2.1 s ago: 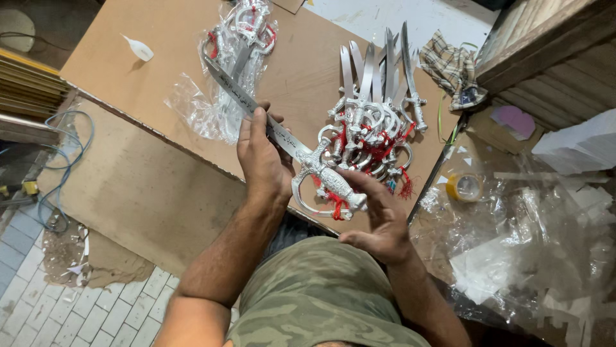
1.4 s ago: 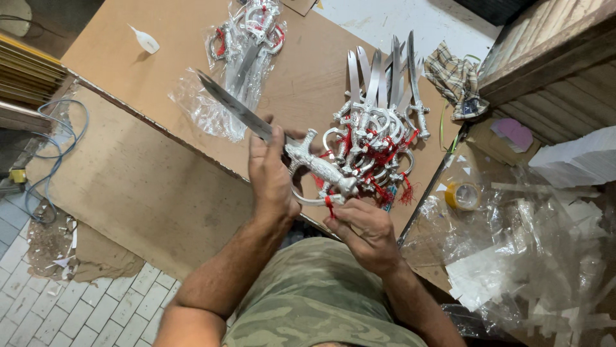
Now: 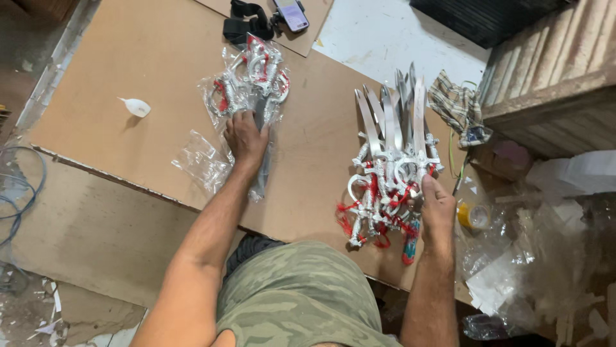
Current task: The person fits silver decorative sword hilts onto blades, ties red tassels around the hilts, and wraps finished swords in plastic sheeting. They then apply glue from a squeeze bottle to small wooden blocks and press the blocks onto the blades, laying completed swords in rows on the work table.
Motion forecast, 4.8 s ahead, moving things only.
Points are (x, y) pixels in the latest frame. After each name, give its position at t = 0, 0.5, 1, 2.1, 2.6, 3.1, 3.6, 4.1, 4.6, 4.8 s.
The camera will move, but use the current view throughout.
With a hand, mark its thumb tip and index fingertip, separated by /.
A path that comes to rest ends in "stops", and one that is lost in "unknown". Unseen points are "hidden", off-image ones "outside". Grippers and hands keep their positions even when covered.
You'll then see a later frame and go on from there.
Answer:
silver sword with red tassel: (420, 147) (401, 117) hidden hidden hidden hidden hidden hidden hidden hidden
silver sword with red tassel: hidden (271, 127) (263, 171) (298, 162) (333, 168) (292, 150) (215, 92) (250, 139) (107, 79) (155, 88)
silver sword with red tassel: hidden (271, 130) (264, 173) (291, 163) (322, 169) (280, 153) (201, 101) (241, 144) (88, 93) (145, 103)
clear plastic sleeve: hidden (288, 121) (287, 181) (315, 180) (335, 199) (313, 198) (269, 142) (302, 186) (383, 215) (329, 186)
left hand: (268, 124)/(253, 112) (265, 138)/(266, 127) (266, 170)/(269, 175) (270, 131)/(281, 113) (286, 147)/(284, 106) (288, 140)/(301, 147) (200, 81)/(216, 83) (232, 113)/(245, 116) (64, 56)/(84, 52) (130, 72)/(142, 68)
right hand: (426, 178)/(420, 174) (354, 187)/(372, 168) (295, 210)/(308, 179) (303, 229)/(324, 193) (304, 226)/(322, 198) (308, 231)/(328, 194) (367, 216)/(353, 217) (353, 207)/(332, 213) (438, 244)/(429, 239) (377, 220)/(383, 226)

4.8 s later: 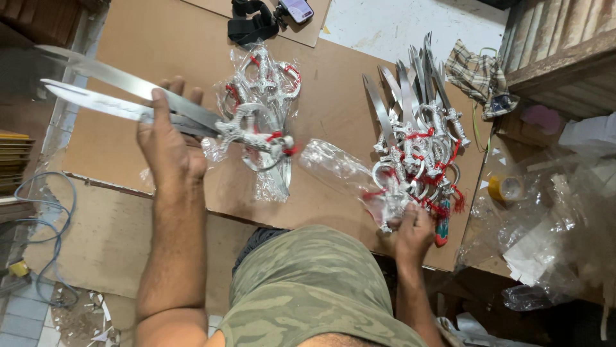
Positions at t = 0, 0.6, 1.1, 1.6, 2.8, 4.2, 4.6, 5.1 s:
silver sword with red tassel: (178, 105) (313, 149) (335, 136) (336, 167) (404, 113) stops
silver sword with red tassel: (168, 120) (291, 160) (283, 166) (283, 166) (372, 216) (375, 220) (385, 231) (378, 240)
clear plastic sleeve: (351, 175) (321, 157) stops
left hand: (154, 93)/(163, 86) (263, 114)/(278, 113) (345, 164)/(349, 165) (359, 198)/(359, 201) (392, 231)/(365, 207) (431, 243)/(446, 266) (432, 251)/(443, 275) (428, 257)/(439, 282)
right hand: (408, 205)/(414, 210) (365, 175)/(360, 172) (390, 195)/(375, 179) (390, 272)/(383, 267) (436, 241)/(424, 226) (469, 297)/(466, 294) (471, 305)/(486, 291) (472, 310)/(485, 299)

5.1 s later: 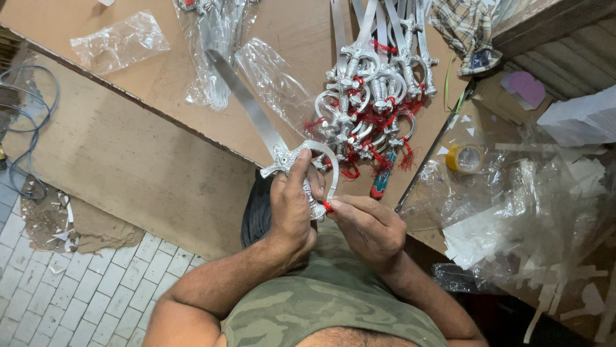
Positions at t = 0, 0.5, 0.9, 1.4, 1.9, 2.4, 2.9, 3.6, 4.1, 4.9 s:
silver sword with red tassel: (270, 137) (269, 142) (278, 147) (276, 150) (290, 149) (294, 146) (287, 138) (425, 142) (411, 89) hidden
silver sword with red tassel: hidden hidden hidden hidden hidden hidden hidden hidden (213, 36) (146, 76)
clear plastic sleeve: hidden hidden hidden hidden hidden hidden hidden hidden (214, 51) (126, 59)
left hand: (305, 153)/(312, 184) (300, 158)/(308, 179) (306, 163)/(309, 195) (305, 165)/(310, 195) (314, 170)/(317, 200) (318, 176)/(323, 193) (312, 169)/(317, 187) (285, 113)/(281, 101) (237, 71)/(210, 57) outside
right hand: (331, 214)/(341, 198) (328, 216)/(333, 205) (331, 215)/(332, 208) (322, 222)/(330, 212) (337, 223)/(344, 208) (336, 214)/(328, 203) (342, 248)/(329, 247) (426, 192)/(419, 190) (420, 140)/(412, 136) (246, 110)/(254, 63)

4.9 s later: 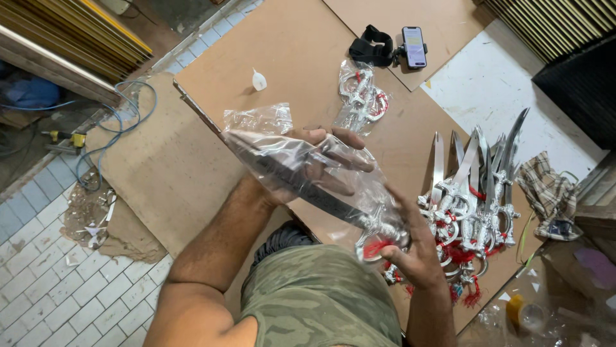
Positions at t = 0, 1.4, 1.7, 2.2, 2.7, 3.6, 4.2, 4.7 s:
silver sword with red tassel: (322, 200) (373, 168) (376, 179) (401, 187) (351, 146) (512, 332) (452, 281) (396, 209)
clear plastic sleeve: (313, 183) (383, 214) (384, 219) (404, 223) outside hidden hidden hidden
left hand: (318, 126)/(356, 139) (378, 189)/(384, 178) (358, 157)/(361, 147) (386, 167)/(392, 180) (331, 122)/(343, 124) (467, 272)/(472, 273) (441, 263)/(445, 254) (402, 207)/(407, 202)
right hand: (377, 238)/(395, 202) (374, 232)/(387, 221) (381, 235)/(405, 218) (428, 274)/(428, 263) outside outside outside (411, 308)/(416, 290)

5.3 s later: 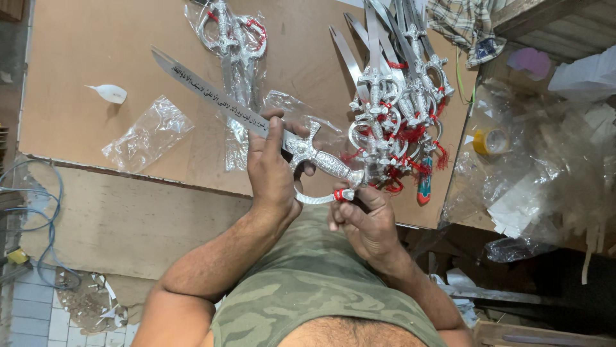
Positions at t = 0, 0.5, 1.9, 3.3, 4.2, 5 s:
silver sword with red tassel: (268, 130) (288, 133) (385, 64) hidden hidden hidden
silver sword with red tassel: (229, 72) (229, 72) (224, 100) (310, 112) (203, 95) (459, 170)
clear plastic sleeve: (231, 87) (231, 87) (222, 119) (345, 154) (535, 233) hidden
left hand: (273, 121)/(280, 113) (288, 117)/(298, 114) (225, 103)/(229, 96) (308, 113)/(313, 84) (146, 94)/(166, 83) (468, 157)/(467, 138)
right hand: (346, 208)/(338, 190) (337, 191)/(325, 186) (359, 155)/(373, 136) (350, 182)/(362, 167) (567, 227)/(561, 226) outside

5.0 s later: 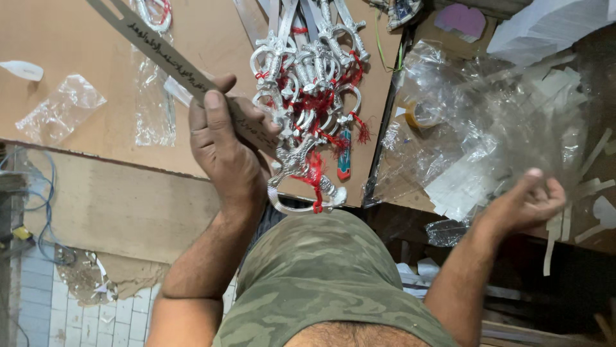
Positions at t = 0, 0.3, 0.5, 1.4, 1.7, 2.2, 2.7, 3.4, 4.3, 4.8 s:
silver sword with red tassel: (236, 118) (264, 133) (225, 141) (182, 134) (138, 121) (178, 69) (279, 21) hidden hidden hidden
silver sword with red tassel: (154, 53) (154, 53) (154, 53) (154, 53) (154, 53) (154, 53) (158, 57) (100, 87) (148, 88) (162, 89)
clear plastic sleeve: (154, 77) (154, 77) (154, 77) (154, 77) (154, 77) (154, 77) (157, 64) (97, 81) (140, 106) (158, 129)
left hand: (208, 97)/(230, 80) (250, 127)/(268, 110) (197, 130)/(211, 103) (221, 145)/(227, 123) (152, 126)/(165, 111) (175, 88)/(185, 69) (169, 56)/(140, 42) (57, 73)/(37, 55) (95, 111)/(94, 74) (91, 101)/(73, 45)
right hand: (542, 168)/(548, 173) (341, 199)/(364, 176) (347, 202)/(353, 198) (317, 197)/(322, 175) (252, 180)/(245, 173) (239, 132)/(240, 122) (293, 100)/(297, 99) (149, 120)/(152, 96) (168, 157)/(176, 142) (187, 152)/(192, 137)

